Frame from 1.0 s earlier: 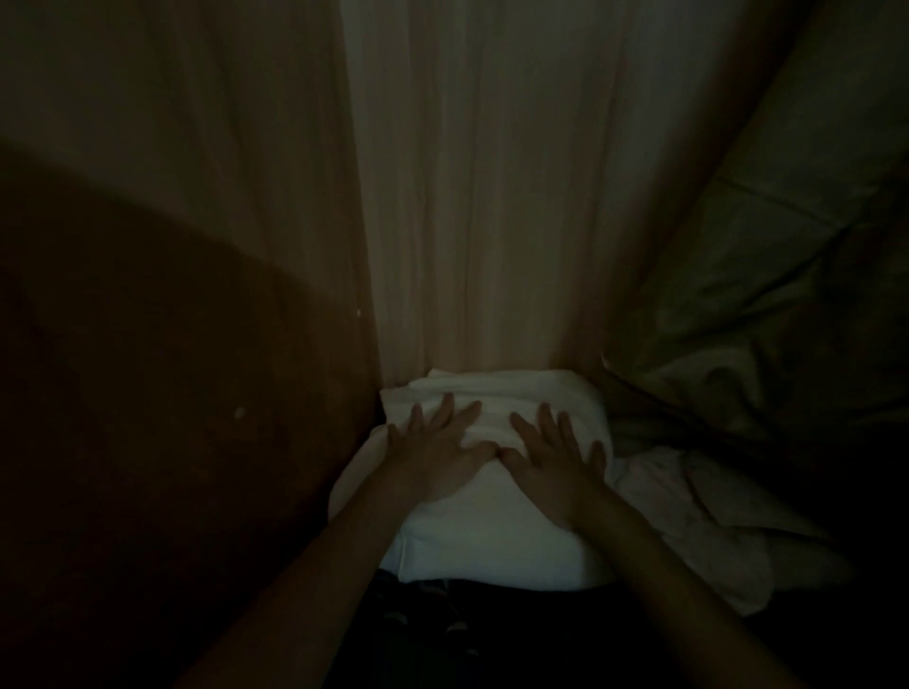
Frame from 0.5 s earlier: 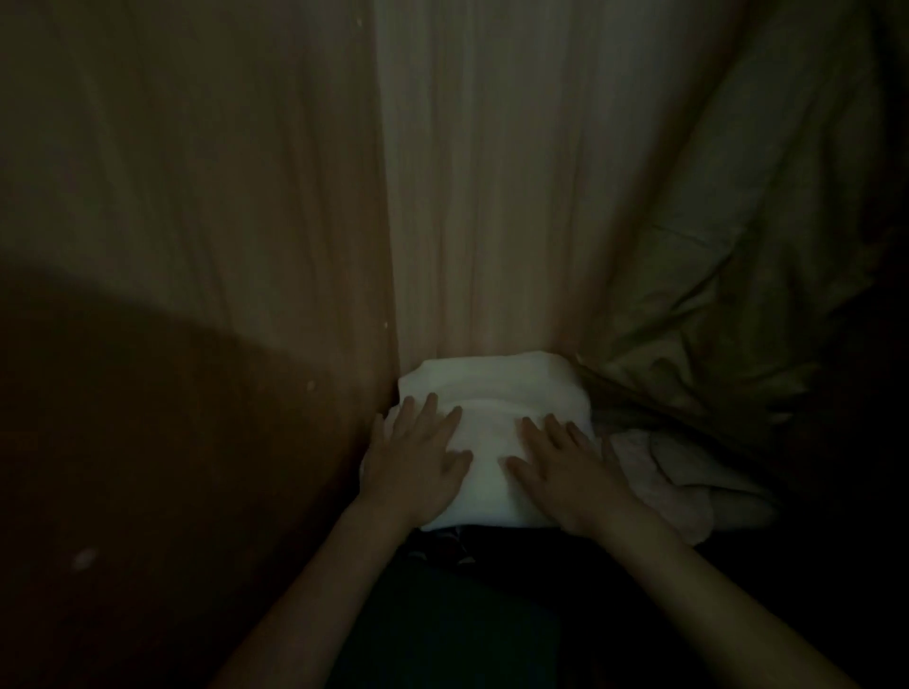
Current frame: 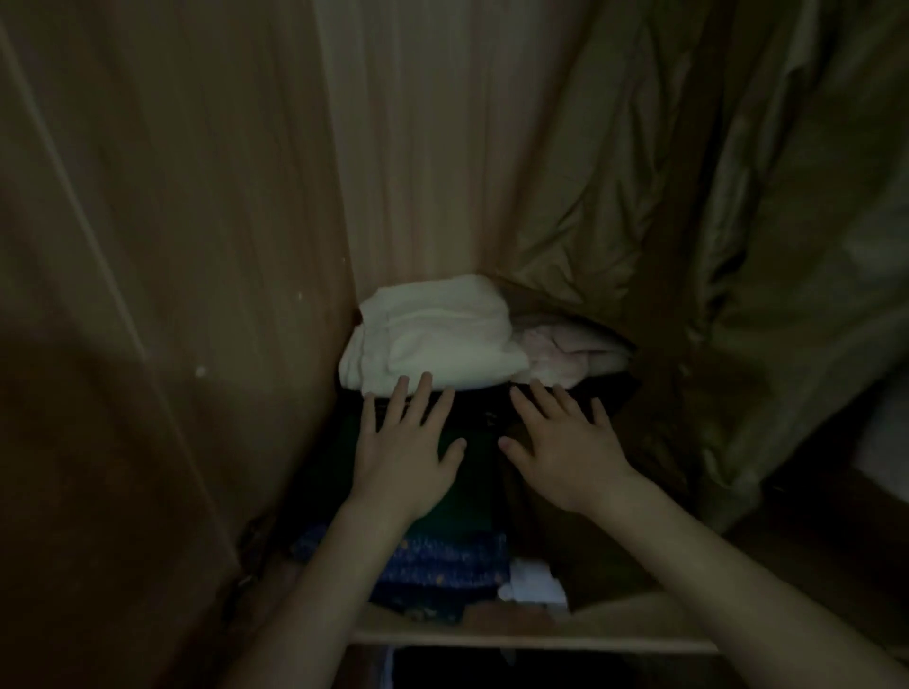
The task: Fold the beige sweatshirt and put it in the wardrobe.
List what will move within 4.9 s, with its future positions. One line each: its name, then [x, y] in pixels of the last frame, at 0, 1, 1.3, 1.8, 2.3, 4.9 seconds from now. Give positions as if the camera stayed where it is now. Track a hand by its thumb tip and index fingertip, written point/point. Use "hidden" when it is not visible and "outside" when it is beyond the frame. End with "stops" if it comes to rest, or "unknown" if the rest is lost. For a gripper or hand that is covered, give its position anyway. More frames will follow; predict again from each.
wooden wardrobe door: [71, 426] [71, 426] [71, 426] [71, 426] hidden [311, 394]
left hand: [464, 432]/[446, 378] outside unknown
right hand: [501, 432]/[515, 380] outside unknown

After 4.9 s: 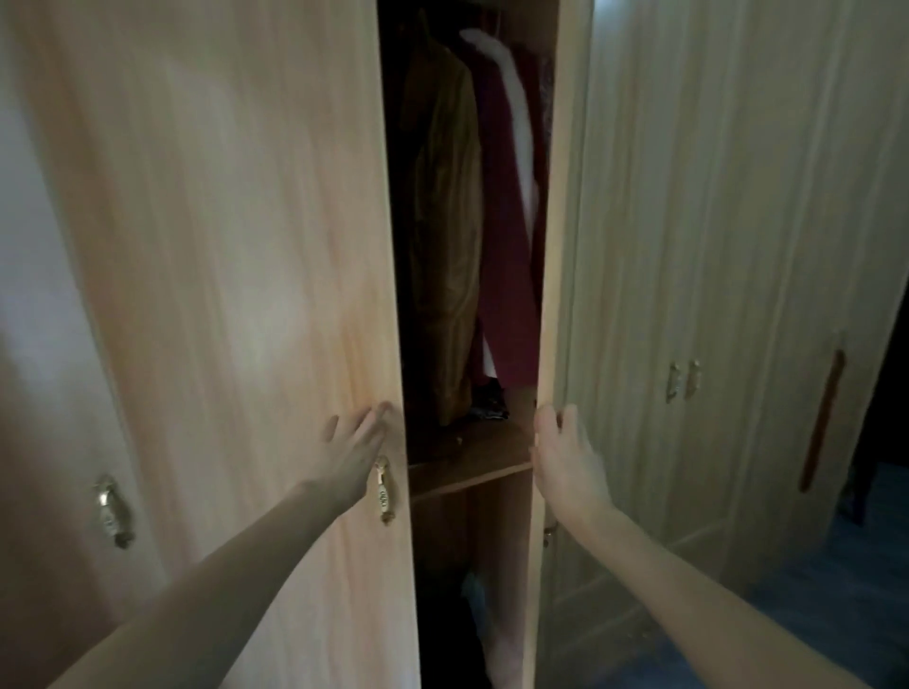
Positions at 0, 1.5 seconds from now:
wooden wardrobe door: [249, 341] [260, 362]
wooden wardrobe door: [555, 341] [500, 336]
left hand: [358, 471]/[384, 421] [332, 452]/[351, 384]
right hand: [534, 450]/[542, 423] [424, 423]/[417, 366]

